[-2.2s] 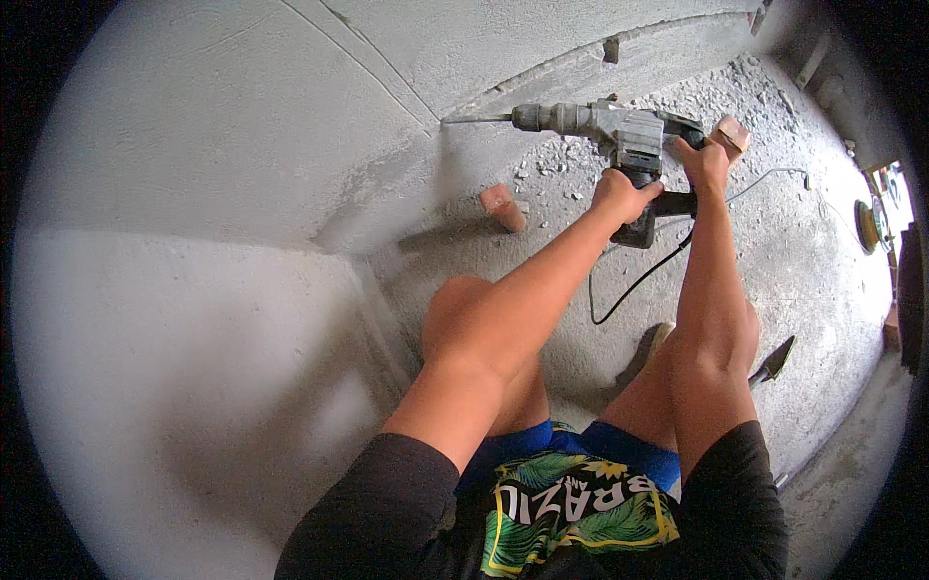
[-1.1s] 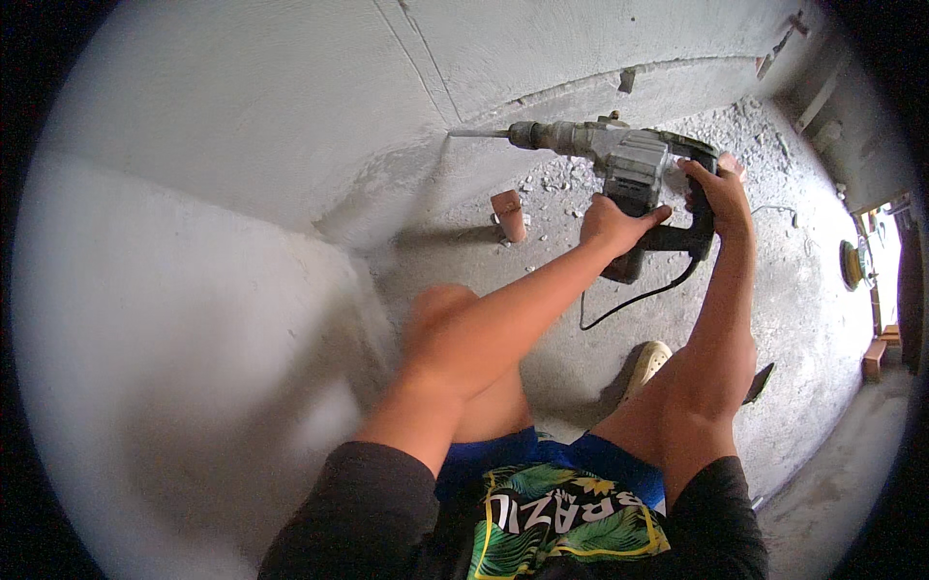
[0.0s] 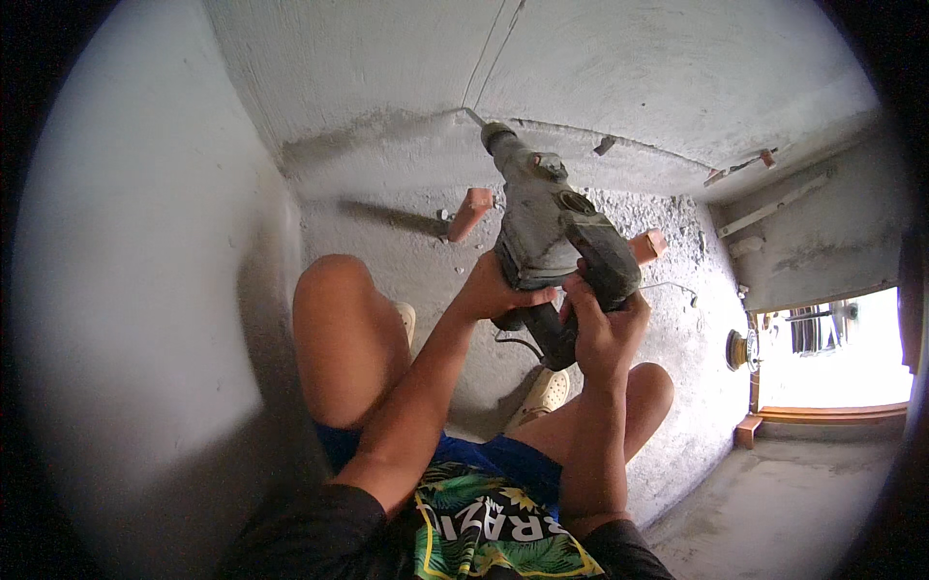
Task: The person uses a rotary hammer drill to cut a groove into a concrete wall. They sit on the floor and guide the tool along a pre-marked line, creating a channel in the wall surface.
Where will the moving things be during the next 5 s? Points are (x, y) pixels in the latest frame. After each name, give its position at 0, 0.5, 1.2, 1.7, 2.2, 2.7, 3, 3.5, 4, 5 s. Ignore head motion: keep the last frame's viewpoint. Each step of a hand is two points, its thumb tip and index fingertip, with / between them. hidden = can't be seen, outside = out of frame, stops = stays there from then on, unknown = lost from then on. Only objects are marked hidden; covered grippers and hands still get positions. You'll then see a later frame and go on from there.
gray and black rotary hammer drill: (543, 238) (493, 182) (509, 190) (515, 181) (526, 225) (508, 207) (494, 193) (496, 174) (512, 171) (663, 257)
left hand: (551, 295)/(534, 250) (498, 243)/(492, 207) (512, 246)/(503, 214) (527, 249)/(520, 212) (535, 302)/(528, 250) (522, 275)/(513, 230) (503, 255)/(502, 217) (511, 235)/(507, 202) (526, 235)/(520, 205) (645, 297)/(624, 265)
right hand: (575, 278)/(577, 270) (502, 224)/(501, 228) (524, 227)/(524, 236) (528, 215)/(536, 221) (542, 288)/(547, 291) (514, 256)/(524, 249) (493, 239)/(504, 231) (498, 207)/(512, 203) (522, 198)/(532, 207) (686, 291)/(678, 292)

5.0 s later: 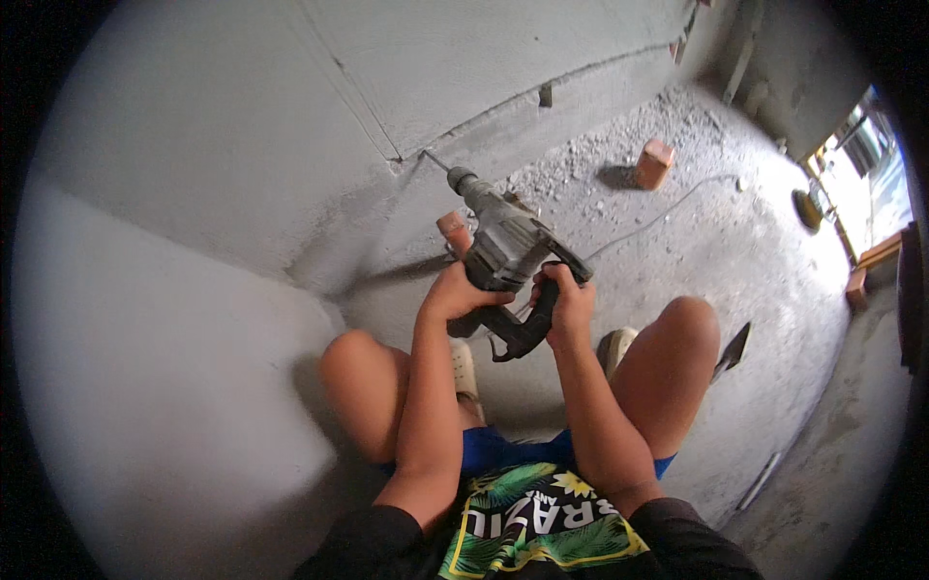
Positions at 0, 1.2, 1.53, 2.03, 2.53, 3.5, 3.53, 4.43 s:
gray and black rotary hammer drill: (508, 244) (557, 267) (581, 270) (581, 234) (596, 224) (619, 242) (621, 244) (572, 239)
left hand: (509, 297)/(489, 271) (537, 300)/(519, 279) (567, 300)/(547, 274) (571, 262)/(543, 234) (590, 248)/(572, 231) (615, 268)/(595, 250) (619, 271)/(597, 252) (560, 284)/(535, 261)
right hand: (550, 266)/(543, 271) (582, 293)/(577, 300) (600, 296)/(595, 302) (596, 263)/(591, 269) (613, 246)/(608, 254) (628, 266)/(623, 273) (631, 268)/(625, 275) (631, 247)/(608, 265)

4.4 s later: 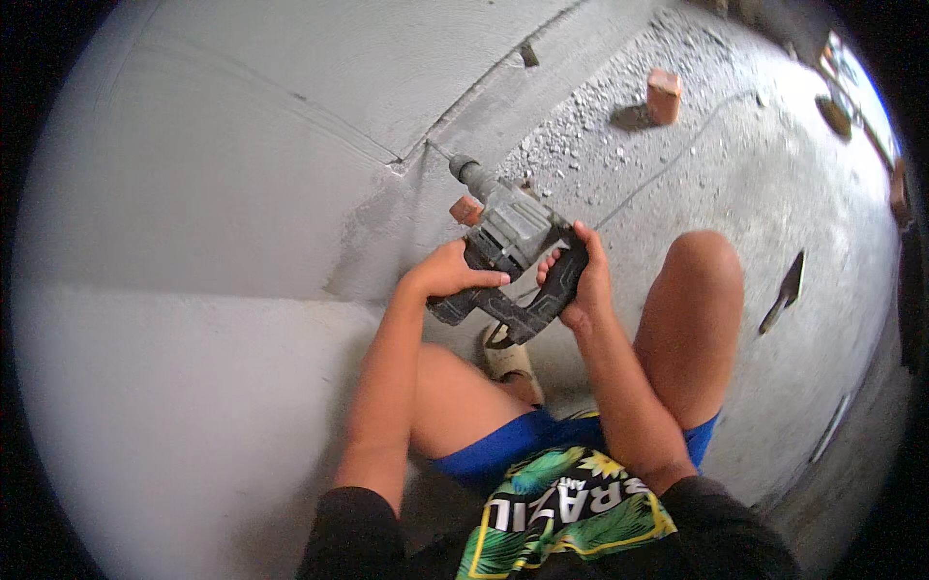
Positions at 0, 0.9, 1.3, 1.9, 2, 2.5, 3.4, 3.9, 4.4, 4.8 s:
gray and black rotary hammer drill: (514, 231) (423, 242) (414, 256) (406, 254) (406, 252) (410, 251) (426, 257) (464, 294) (461, 306) (476, 304)
left hand: (506, 284)/(490, 260) (422, 299)/(413, 276) (413, 308)/(406, 284) (404, 306)/(395, 285) (404, 304)/(394, 281) (407, 302)/(400, 279) (428, 306)/(413, 284) (465, 348)/(443, 323) (461, 358)/(440, 326) (471, 354)/(452, 323)
right hand: (585, 223)/(561, 250) (475, 237)/(462, 266) (459, 255)/(447, 282) (450, 257)/(438, 280) (449, 257)/(437, 278) (449, 260)/(444, 269) (479, 260)/(462, 275) (535, 295)/(508, 316) (528, 306)/(504, 323) (555, 308)/(521, 326)

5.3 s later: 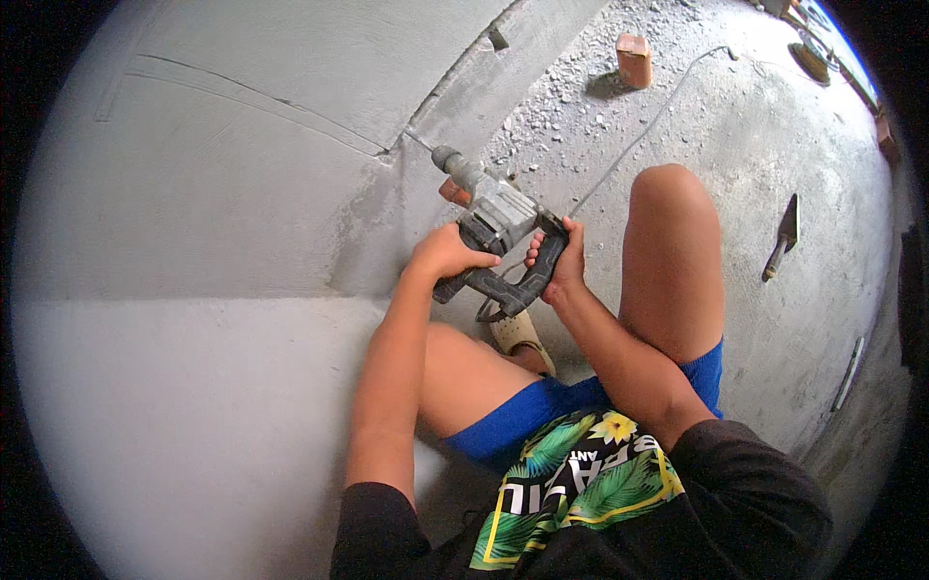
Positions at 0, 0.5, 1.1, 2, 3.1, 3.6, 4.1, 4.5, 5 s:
gray and black rotary hammer drill: (501, 216) (517, 171) (537, 164) (550, 165) (401, 263) (371, 273) (371, 279) (384, 264) (383, 258)
left hand: (495, 266)/(471, 244) (512, 208)/(470, 186) (538, 202)/(498, 180) (547, 204)/(512, 185) (409, 308)/(400, 287) (402, 309)/(402, 276) (412, 289)/(410, 269) (417, 275)/(409, 255) (410, 276)/(414, 252)
right hand: (569, 217)/(542, 237) (578, 175)/(559, 192) (598, 169)/(580, 186) (606, 172)/(587, 187) (445, 246)/(432, 272) (371, 267)/(384, 282) (352, 319)/(370, 308) (367, 300)/(379, 295) (368, 295)/(380, 289)

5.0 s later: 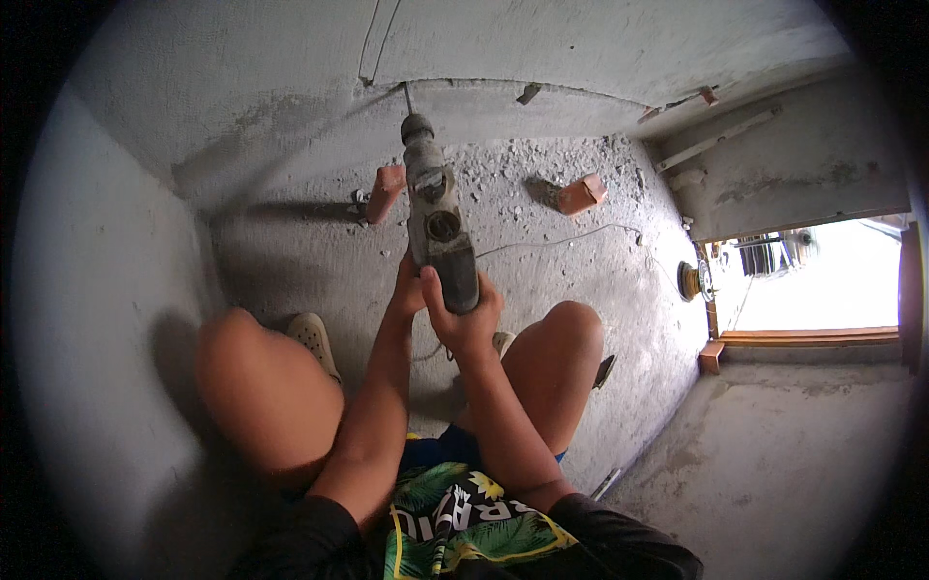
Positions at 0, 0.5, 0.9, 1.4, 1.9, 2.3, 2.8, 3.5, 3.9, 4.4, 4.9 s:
gray and black rotary hammer drill: (437, 225) (395, 299) (372, 258) (335, 261) (271, 292) (264, 294) (283, 301) stops
left hand: (426, 266)/(437, 237) (405, 338)/(416, 304) (392, 326)/(403, 294) (364, 325)/(380, 291) (320, 336)/(343, 294) (310, 330)/(335, 287) (318, 329)/(345, 284) (306, 332)/(333, 285) (304, 335)/(337, 286) (305, 333)/(337, 279) (307, 327)/(337, 280)
right hand: (426, 274)/(441, 276) (347, 376)/(382, 369) (314, 336)/(354, 321) (294, 341)/(307, 324) (243, 368)/(246, 355) (240, 361)/(244, 351) (262, 367)/(266, 361) (256, 365)/(261, 358) (255, 361)/(261, 356) stops

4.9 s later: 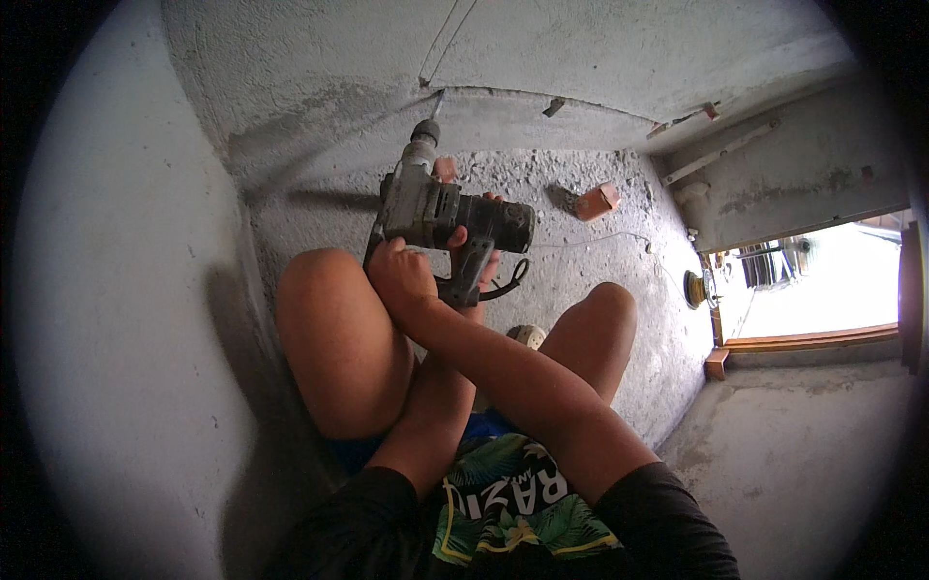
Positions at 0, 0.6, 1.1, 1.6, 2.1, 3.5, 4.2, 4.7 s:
gray and black rotary hammer drill: (425, 209) (428, 206) (429, 203) (408, 171) (392, 137) (659, 324) (664, 340) (679, 327)
left hand: (460, 230)/(483, 198) (460, 224)/(483, 193) (458, 224)/(479, 192) (422, 178)/(449, 152) (394, 136)/(422, 124) (652, 318)/(643, 319) (656, 336)/(644, 337) (673, 334)/(664, 327)
right hand: (386, 266)/(394, 261) (389, 261)/(397, 257) (387, 259)/(394, 256) (343, 235)/(346, 232) (306, 185)/(309, 178) (691, 303)/(679, 308) (691, 332)/(674, 337) (682, 338)/(674, 335)

